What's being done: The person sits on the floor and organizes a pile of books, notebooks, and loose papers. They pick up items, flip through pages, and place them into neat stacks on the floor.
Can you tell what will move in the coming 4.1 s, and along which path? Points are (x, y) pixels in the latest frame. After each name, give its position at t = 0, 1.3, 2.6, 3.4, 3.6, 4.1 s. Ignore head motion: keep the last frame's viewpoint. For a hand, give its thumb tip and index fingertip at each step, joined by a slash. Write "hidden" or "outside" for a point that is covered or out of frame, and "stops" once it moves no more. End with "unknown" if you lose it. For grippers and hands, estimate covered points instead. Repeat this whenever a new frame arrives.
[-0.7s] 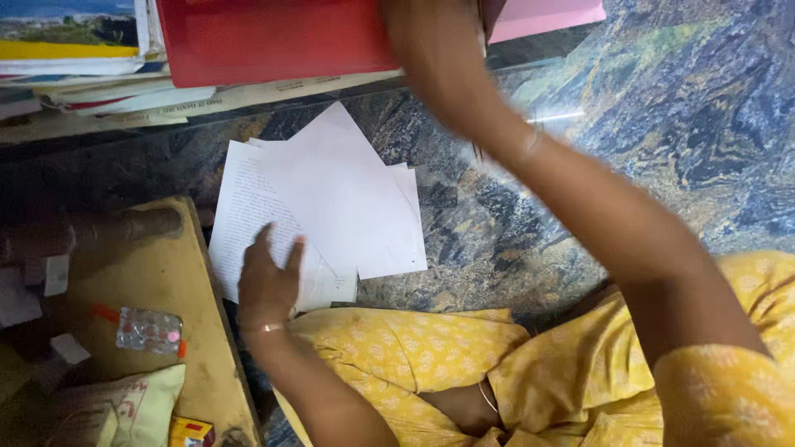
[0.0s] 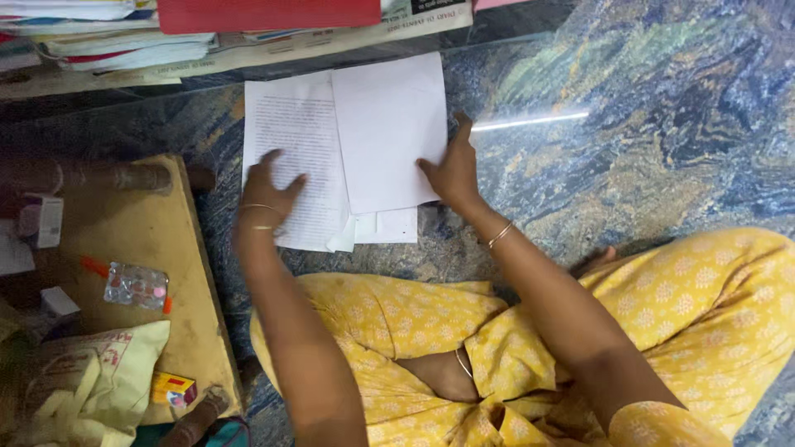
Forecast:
stack of loose white papers: (345, 155) (227, 161) (398, 155) (420, 202) (436, 217) (442, 195)
single white paper sheet: (391, 227) (372, 192) hidden hidden hidden hidden
left hand: (306, 179)/(281, 151) (213, 206)/(194, 185) (382, 174)/(375, 156) (382, 188)/(375, 163) (411, 201)/(411, 151) (441, 206)/(429, 172)
right hand: (415, 157)/(456, 109) (381, 197)/(406, 142) (416, 153)/(424, 101) (457, 214)/(416, 149) (448, 195)/(414, 164) (442, 162)/(430, 148)

